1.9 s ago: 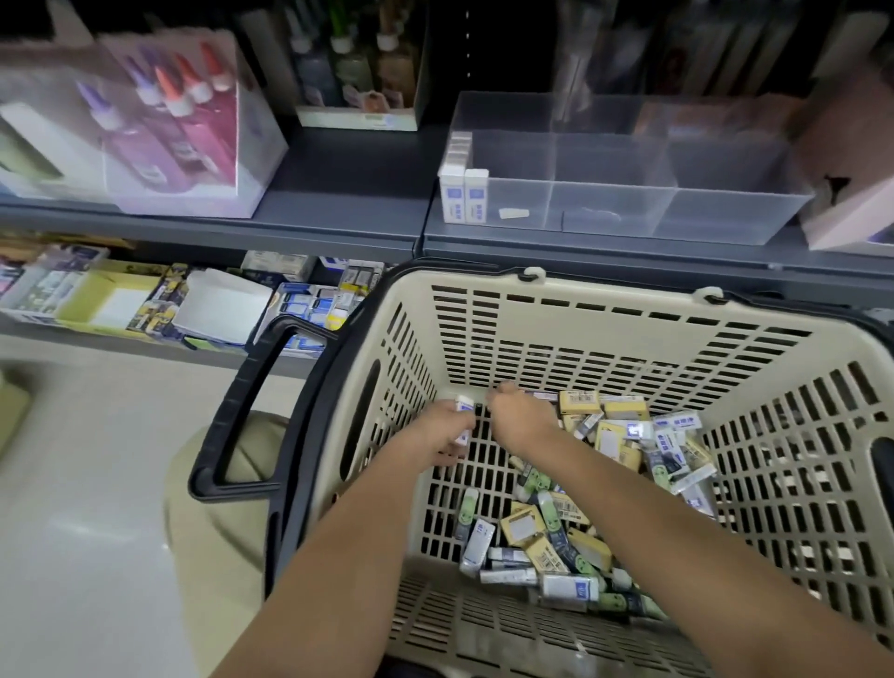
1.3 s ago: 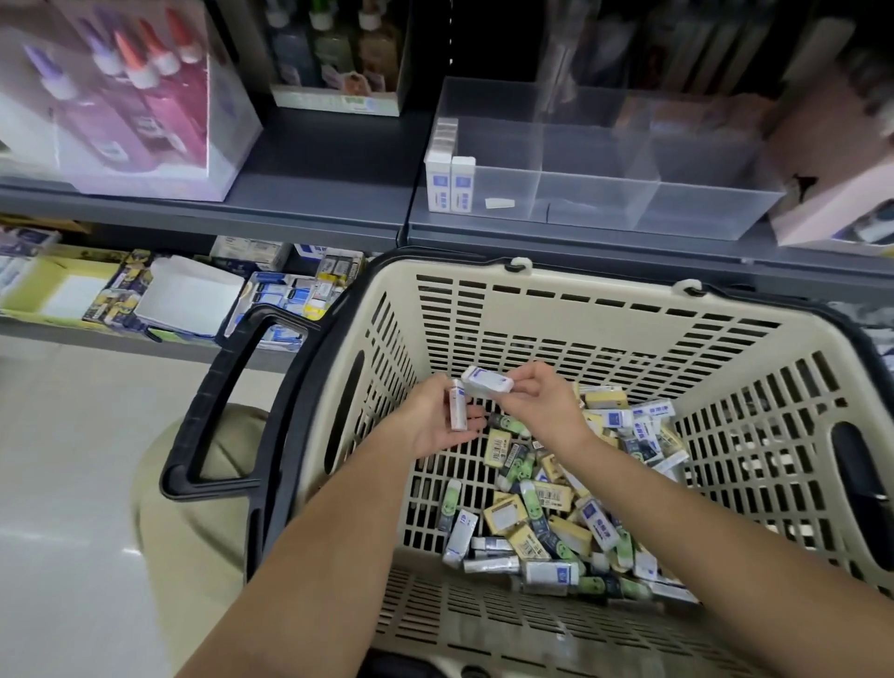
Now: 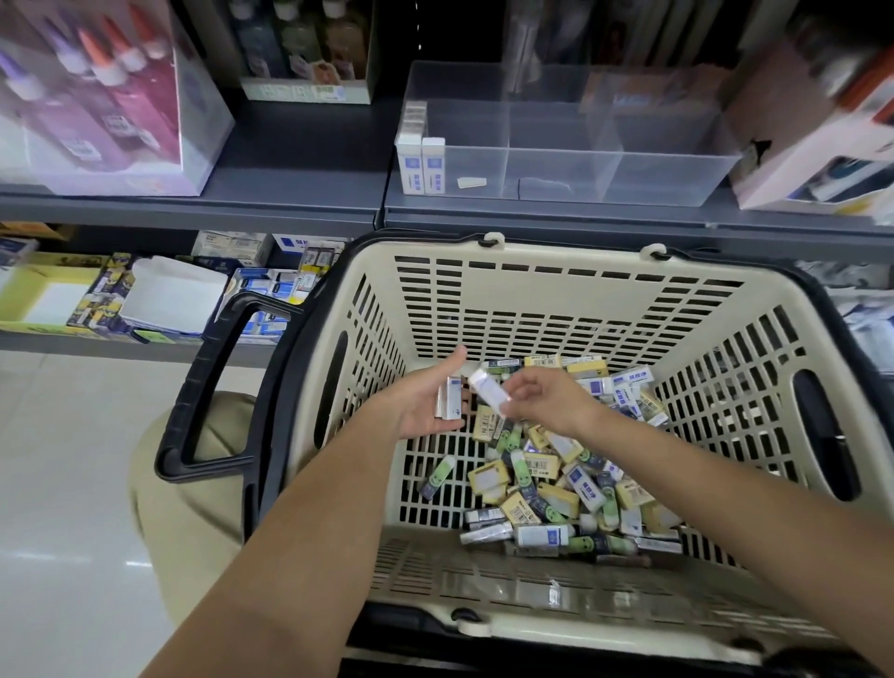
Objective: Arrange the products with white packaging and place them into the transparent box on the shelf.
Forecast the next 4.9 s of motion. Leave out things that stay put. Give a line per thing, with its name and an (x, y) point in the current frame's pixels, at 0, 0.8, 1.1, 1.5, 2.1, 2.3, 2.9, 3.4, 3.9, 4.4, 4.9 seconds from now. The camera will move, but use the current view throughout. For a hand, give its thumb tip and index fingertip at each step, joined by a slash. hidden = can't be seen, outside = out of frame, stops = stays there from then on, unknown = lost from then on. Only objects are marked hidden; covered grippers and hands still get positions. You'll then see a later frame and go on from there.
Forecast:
bunch of white erasers: (450, 398) (467, 433) (464, 440) (472, 448) (470, 449) (481, 442) (489, 285) (391, 143) (378, 152) (385, 158) (382, 163)
white eraser with blue label: (487, 533) (486, 533) (491, 468) (479, 457) hidden hidden hidden hidden hidden hidden hidden
white eraser with blue label: (543, 535) (543, 535) (543, 535) (543, 535) (531, 515) (525, 445) (533, 313) (475, 101) (433, 143) hidden hidden
white eraser with blue label: hidden hidden hidden hidden hidden hidden hidden hidden (397, 147) (421, 156) (437, 103)
left hand: (480, 359)/(485, 384) (498, 438)/(495, 417) (504, 434)/(497, 435) (506, 455)/(499, 441) (501, 459)/(494, 440) (521, 448)/(511, 435) (526, 271)/(515, 275) (414, 149)/(399, 137) (402, 149)/(382, 138) (417, 150)/(406, 138) (398, 158)/(394, 145)
right hand: (501, 410)/(498, 396) (506, 536)/(496, 511) (509, 472)/(503, 460) (534, 472)/(532, 467) (550, 510)/(548, 502) (535, 431)/(531, 425) (548, 292)/(543, 293) (490, 91)/(487, 80) (431, 131)/(427, 137) (418, 115)/(412, 130) (450, 84)/(443, 76)

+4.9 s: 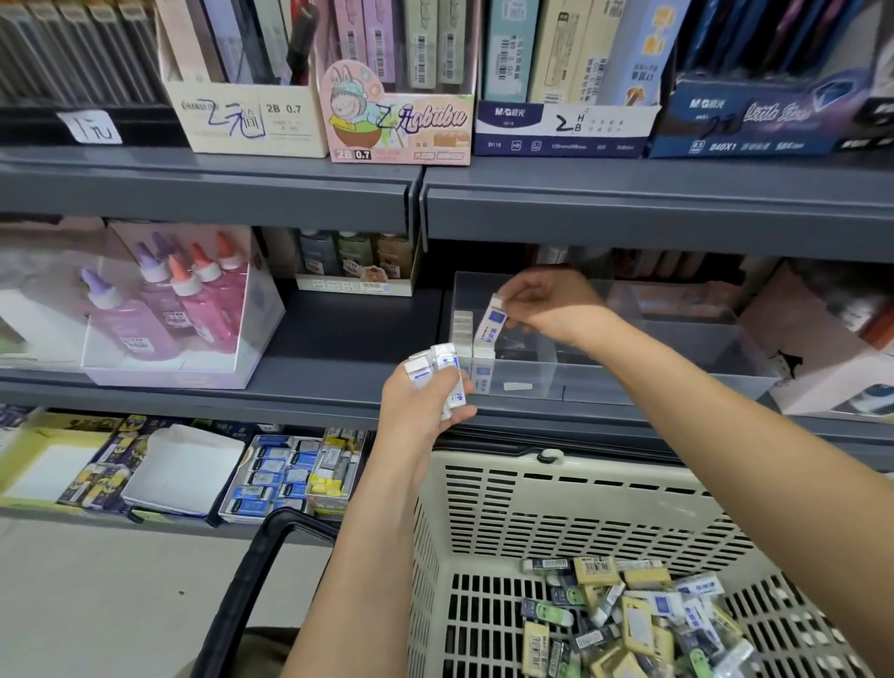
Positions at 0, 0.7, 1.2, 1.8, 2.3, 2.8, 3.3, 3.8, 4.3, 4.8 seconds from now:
bunch of white erasers: (437, 373) (445, 375) (447, 377) (436, 371) (418, 364) (433, 376) (438, 374) (429, 371) (436, 358) (470, 365)
white eraser with blue label: (490, 322) (484, 342) hidden hidden hidden hidden hidden hidden hidden hidden
white eraser with blue label: (450, 373) (463, 372) (491, 368) (501, 302) (483, 335) hidden hidden hidden hidden hidden
white eraser with blue label: hidden hidden hidden hidden (427, 355) (459, 357) (478, 354) (497, 301) (482, 328) hidden
left hand: (453, 370)/(449, 357) (463, 370)/(453, 356) (489, 370)/(488, 361) (463, 377)/(461, 373) (448, 365)/(442, 360) (470, 371)/(471, 360) (481, 369)/(479, 343) (441, 363)/(429, 357) (432, 360)/(431, 339) (469, 365)/(467, 349)
right hand: (502, 305)/(498, 302) (478, 319)/(471, 326) (502, 343)/(488, 338) (517, 289)/(520, 287) (493, 322)/(486, 334) (462, 334)/(455, 338) (488, 329)/(480, 337) (508, 284)/(501, 283) (491, 310)/(480, 312) (470, 334)/(466, 338)

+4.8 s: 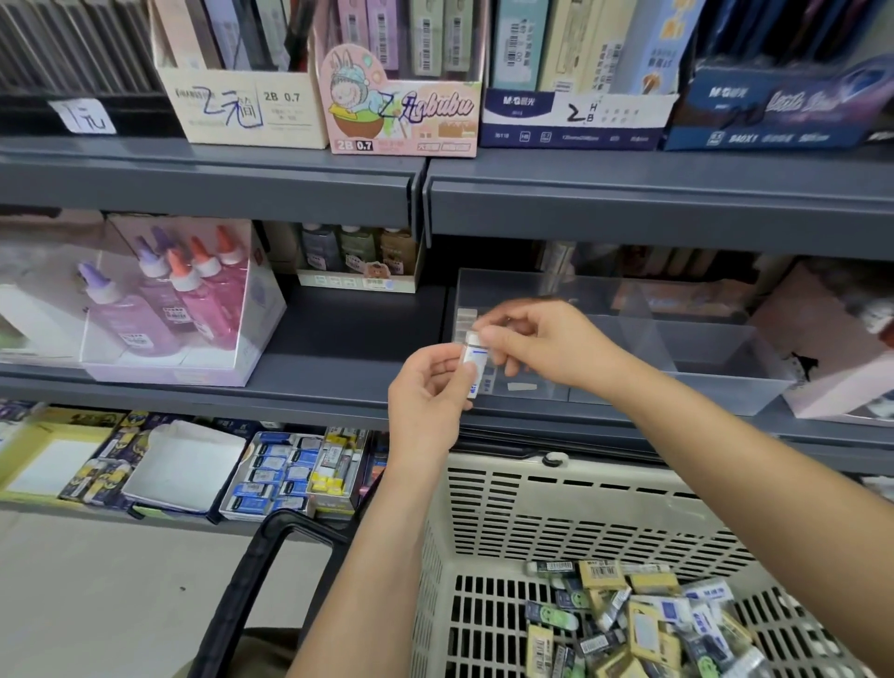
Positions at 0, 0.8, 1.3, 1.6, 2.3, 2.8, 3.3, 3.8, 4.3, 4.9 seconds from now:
bunch of white erasers: (474, 365) (517, 296) (497, 309) (487, 313) (486, 317) hidden hidden hidden hidden hidden
left hand: (473, 365)/(471, 349) (516, 352)/(472, 314) (514, 365)/(479, 322) (511, 366)/(463, 331) (493, 360)/(454, 344) (511, 411)/(469, 359) (621, 621)/(607, 564) outside/(602, 643) (614, 657)/(594, 610) (621, 646)/(611, 598)
right hand: (474, 333)/(470, 337) (532, 290)/(536, 282) (502, 300)/(494, 298) (500, 308)/(492, 298) (510, 328)/(505, 337) (570, 407)/(561, 394) (708, 647)/(738, 650) (653, 662)/(663, 661) (643, 615)/(640, 609) (626, 619)/(626, 611)

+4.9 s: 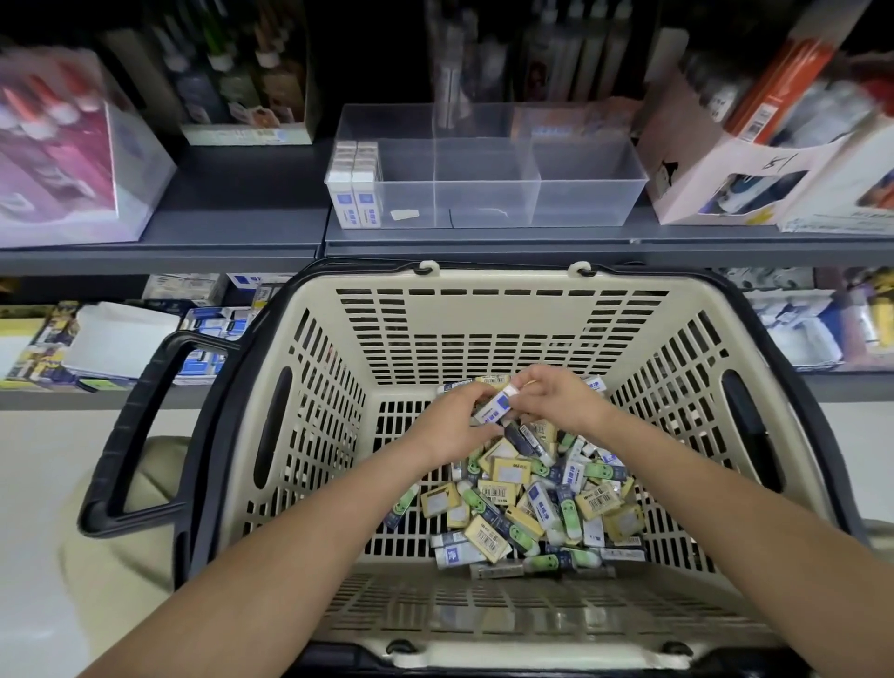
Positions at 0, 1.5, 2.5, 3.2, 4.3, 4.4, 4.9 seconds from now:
bunch of white erasers: (494, 407) (458, 395) (480, 422) (469, 419) (466, 401) (466, 402) (458, 405)
white eraser with blue label: hidden hidden hidden (552, 421) (548, 424) (549, 423) (532, 419)
left hand: (499, 422)/(497, 393) (460, 376)/(469, 386) (495, 421)/(501, 412) (486, 418)/(488, 408) (490, 399)/(475, 385) (490, 400)/(469, 384) (481, 406)/(474, 394)
right hand: (505, 403)/(505, 397) (502, 416)/(498, 399) (498, 406)/(497, 412) (569, 469)/(580, 466) (568, 403)/(563, 402) (568, 422)/(554, 403) (540, 410)/(534, 411)

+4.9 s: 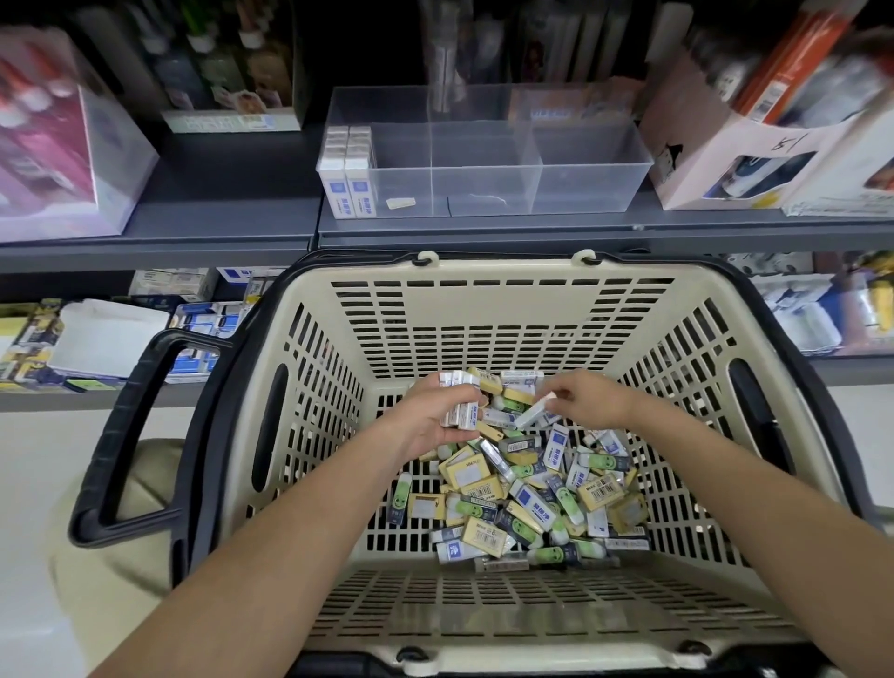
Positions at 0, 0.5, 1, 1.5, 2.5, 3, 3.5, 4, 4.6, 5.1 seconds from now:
bunch of white erasers: (460, 398) (483, 406) (470, 406) (469, 410) (472, 397) (462, 380) (454, 367) (438, 285) (316, 198) (323, 196)
white eraser with blue label: (535, 411) (500, 418) hidden hidden hidden hidden hidden hidden hidden hidden
white eraser with blue label: (555, 447) (555, 447) (556, 449) (517, 418) (482, 402) hidden hidden hidden hidden hidden
white eraser with blue label: hidden hidden hidden hidden (554, 411) (554, 427) (538, 405) (488, 283) (381, 156) (370, 180)
left hand: (483, 399)/(475, 387) (512, 405)/(509, 398) (500, 404)/(476, 385) (499, 412)/(491, 396) (494, 401)/(484, 390) (488, 382)/(477, 370) (482, 367)/(473, 353) (470, 285)/(468, 262) (334, 187)/(317, 176) (346, 183)/(333, 169)
right hand: (543, 402)/(536, 403) (513, 385)/(511, 387) (557, 451)/(556, 420) (524, 400)/(518, 397) (562, 407)/(552, 390) (557, 429)/(553, 406) (541, 405)/(536, 403) (489, 268)/(479, 265) (382, 141)/(384, 142) (357, 126)/(356, 142)

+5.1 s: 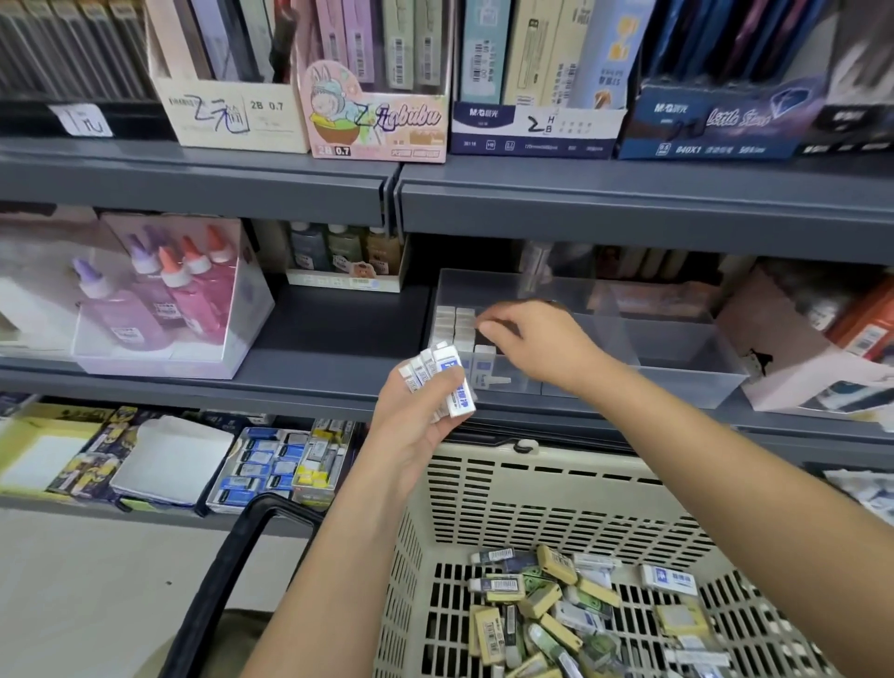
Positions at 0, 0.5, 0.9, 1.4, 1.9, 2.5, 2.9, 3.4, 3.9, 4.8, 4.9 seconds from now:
white eraser with blue label: (454, 382) (475, 380) (497, 323) (486, 345) hidden hidden hidden hidden hidden hidden hidden
white eraser with blue label: hidden hidden hidden (456, 368) (499, 325) (485, 335) hidden hidden hidden hidden hidden
white eraser with blue label: hidden hidden hidden hidden hidden (446, 369) (468, 380) (491, 313) (483, 329) hidden hidden
white eraser with blue label: hidden hidden hidden hidden hidden hidden hidden (436, 372) (450, 372) (486, 321) (486, 324)
left hand: (461, 371)/(449, 355) (462, 358)/(480, 356) (450, 362)/(444, 353) (454, 362)/(452, 353) (444, 360)/(440, 353) (441, 368)/(434, 354) (463, 376)/(456, 356) (435, 363)/(435, 352) (449, 370)/(447, 357) (442, 370)/(442, 349) (442, 372)/(438, 351)
right hand: (477, 322)/(468, 329) (476, 347)/(475, 355) (513, 306)/(508, 309) (485, 317)/(475, 322) (509, 309)/(515, 302) (492, 328)/(484, 329) (467, 349)/(462, 353) (508, 297)/(498, 300) (479, 308)/(472, 314) (501, 313)/(486, 320) (505, 317)/(487, 325)

